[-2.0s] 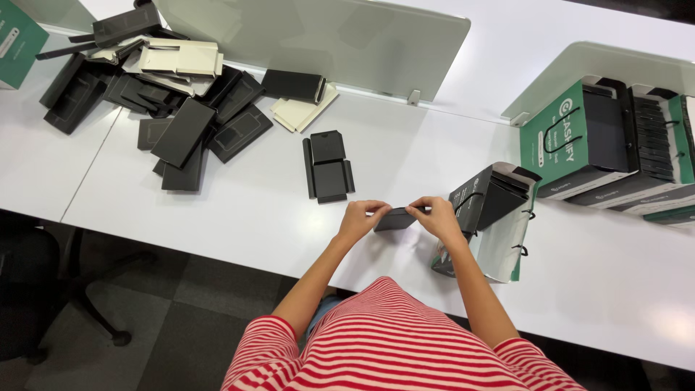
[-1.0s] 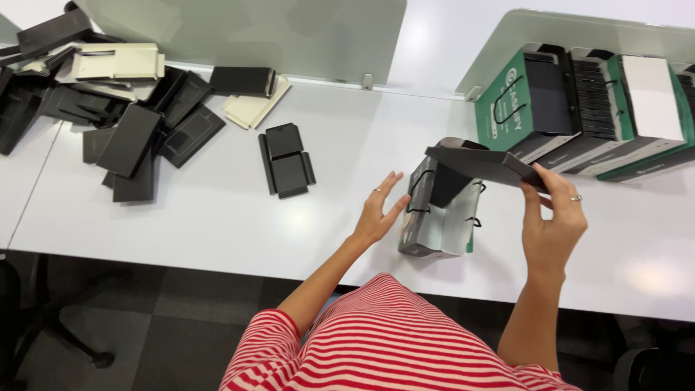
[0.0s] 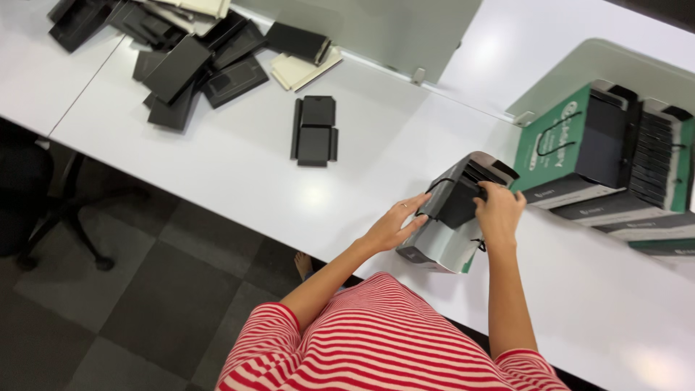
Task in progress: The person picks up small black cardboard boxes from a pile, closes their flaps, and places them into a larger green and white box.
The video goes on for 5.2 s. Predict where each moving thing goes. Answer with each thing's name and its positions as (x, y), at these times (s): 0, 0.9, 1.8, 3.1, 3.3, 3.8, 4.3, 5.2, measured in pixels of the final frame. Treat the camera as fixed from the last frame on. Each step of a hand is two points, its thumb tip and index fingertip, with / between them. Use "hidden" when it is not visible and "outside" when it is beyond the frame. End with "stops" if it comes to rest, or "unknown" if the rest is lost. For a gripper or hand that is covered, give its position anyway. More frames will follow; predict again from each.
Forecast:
small black cardboard box: (177, 68) (177, 68) (177, 68) (177, 68) (177, 68) (177, 68) (177, 54) (197, 78)
small black cardboard box: (149, 66) (149, 66) (149, 66) (149, 66) (149, 66) (149, 66) (149, 66) (221, 78)
left hand: (423, 219)/(427, 194) (267, 194)/(248, 157) (264, 193)/(246, 154) (242, 207)/(248, 168) (242, 202)/(245, 169) (221, 175)/(220, 158) (162, 72)/(135, 65) (198, 93)/(197, 86)
right hand: (474, 201)/(479, 186) (290, 204)/(287, 176) (276, 212)/(278, 174) (275, 212)/(281, 177) (269, 208)/(289, 168) (238, 162)/(268, 154) (193, 83)/(235, 101) (193, 78)/(234, 103)

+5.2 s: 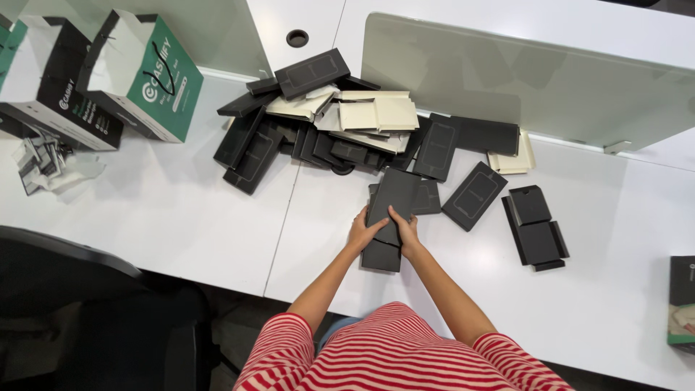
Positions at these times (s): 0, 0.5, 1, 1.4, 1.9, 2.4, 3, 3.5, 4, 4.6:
small black cardboard box: (393, 206) (467, 231) (511, 257) (517, 247) (481, 227) stops
small black cardboard box: (382, 248) (444, 270) (471, 287) (462, 283) (466, 276) stops
small black cardboard box: (410, 198) (452, 216) (468, 232) (460, 216) stops
stack of cream cardboard inserts: (377, 113) (377, 113) (377, 113) (363, 114) (363, 107) (363, 122) (295, 222) (287, 216) stops
bunch of black cardboard boxes: (358, 152) (358, 152) (358, 152) (358, 152) (358, 152) (358, 152) (358, 152) (358, 152) (378, 129) (401, 133)
left hand: (390, 219)/(366, 204) (447, 250)/(431, 231) (400, 208)/(386, 199) (355, 134)/(334, 145) (349, 108)/(332, 126) (344, 128)/(334, 133) (280, 220)/(279, 218) (324, 165)/(302, 151) (356, 177)/(342, 161) (364, 180)/(352, 171)
right hand: (387, 206)/(408, 212) (460, 225)/(463, 231) (500, 238)/(528, 252) (480, 213)/(517, 215) (452, 201)/(479, 199) (406, 180)/(424, 172) (368, 192)/(380, 185) (371, 165)/(399, 164) (358, 152)/(387, 161) (396, 147)/(408, 151)

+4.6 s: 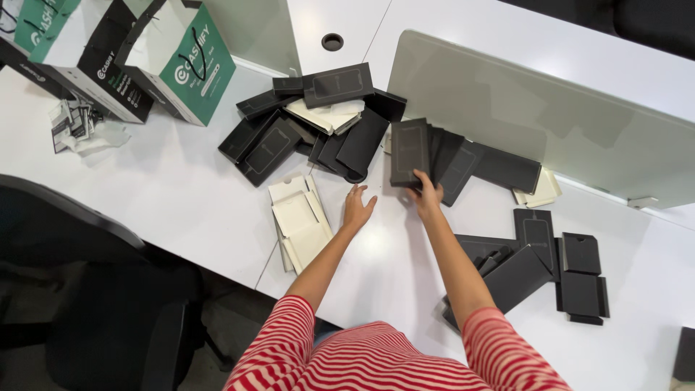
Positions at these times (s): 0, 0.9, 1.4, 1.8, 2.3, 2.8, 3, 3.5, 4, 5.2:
small black cardboard box: (513, 282) (513, 282) (513, 282) (513, 282) (489, 283) (519, 310) (535, 328) outside outside outside
small black cardboard box: (460, 172) (460, 172) (443, 168) (452, 169) (489, 197) stops
bunch of black cardboard boxes: (424, 154) (537, 242) stops
cream cardboard insert: hidden (406, 131) (402, 144) (405, 147) (373, 165) (380, 177) stops
left hand: (378, 194)/(368, 182) (410, 195)/(404, 171) (419, 174)/(419, 157) (417, 176)/(418, 160) (368, 185)/(351, 177) (459, 299)/(448, 264) (462, 302)/(450, 266) (466, 268)/(452, 246) (482, 280)/(479, 275) outside
right hand: (415, 167)/(427, 172) (522, 255)/(563, 284) (413, 200)/(426, 175) (415, 197)/(428, 173) (445, 241)/(464, 220) (451, 313)/(490, 292) (455, 329)/(498, 302) (497, 359)/(544, 327) (522, 367)/(568, 333) outside/(625, 380)

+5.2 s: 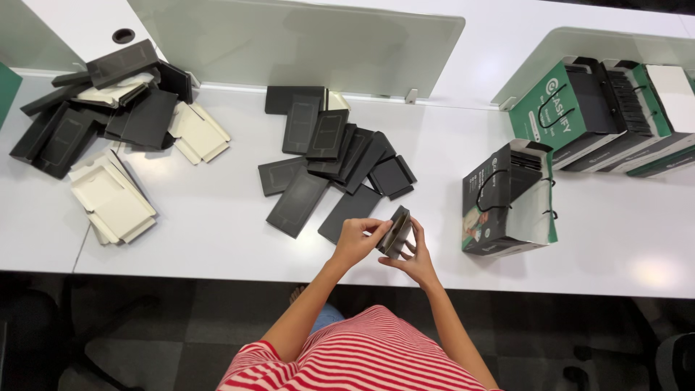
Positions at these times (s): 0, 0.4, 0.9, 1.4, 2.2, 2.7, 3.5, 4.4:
small black cardboard box: (394, 231) (406, 229) (407, 221) (401, 224) (411, 235) (411, 235) (405, 238) (566, 185)
left hand: (388, 224)/(389, 224) (401, 226)/(397, 217) (407, 223)/(414, 211) (398, 225)/(408, 213) (410, 234)/(412, 224) (409, 235)/(408, 229) (403, 233)/(407, 220) (458, 211)/(455, 192)
right hand: (382, 262)/(410, 218) (390, 251)/(420, 216) (383, 240)/(412, 216) (401, 230)/(416, 198) (431, 234)/(422, 226) (429, 238)/(425, 233) (422, 241)/(418, 224) (612, 206)/(627, 203)

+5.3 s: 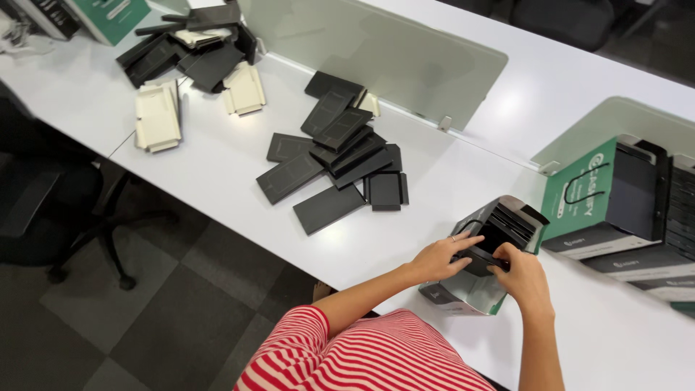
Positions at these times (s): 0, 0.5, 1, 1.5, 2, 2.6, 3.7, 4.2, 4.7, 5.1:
small black cardboard box: (328, 207) (328, 207) (328, 207) (328, 207) (344, 204) (348, 204) (358, 202) (375, 209) (386, 215) (388, 213)
left hand: (468, 263)/(482, 236) (473, 261)/(481, 241) (399, 217)/(390, 195) (326, 200)/(305, 181) (312, 205)/(289, 187) (319, 203)/(317, 196) (350, 211)/(349, 193) (370, 209)/(374, 201) (381, 209)/(384, 209) (389, 198)/(388, 201)
right hand: (490, 267)/(496, 255) (500, 258)/(506, 249) (441, 227)/(451, 207) (348, 230)/(360, 188) (325, 231)/(334, 203) (329, 218)/(361, 198) (380, 193)/(387, 190) (388, 217)/(393, 209) (401, 224)/(402, 217) (409, 214)/(407, 215)

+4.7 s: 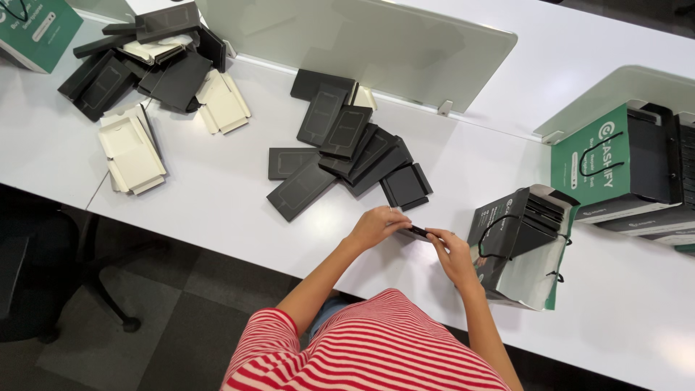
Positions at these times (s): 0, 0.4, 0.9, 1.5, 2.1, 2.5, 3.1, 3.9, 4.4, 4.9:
small black cardboard box: (414, 231) (414, 227) (411, 227) (416, 224) (540, 237) (589, 264) (534, 251) (519, 243) hidden hidden
left hand: (406, 226)/(408, 223) (411, 212)/(408, 213) (408, 221)/(411, 213) (410, 213)/(411, 206) (448, 214)/(447, 207) (505, 251)/(508, 219) (504, 248)/(515, 225) (419, 227)/(414, 210) (342, 213)/(316, 178) (306, 196)/(283, 181)
right hand: (430, 237)/(428, 229) (435, 225)/(430, 224) (430, 228)/(427, 219) (427, 234)/(421, 219) (571, 273)/(572, 262) (635, 298)/(646, 293) (556, 255)/(560, 242) (504, 241)/(517, 226) (386, 225)/(393, 201) (332, 219)/(344, 192)

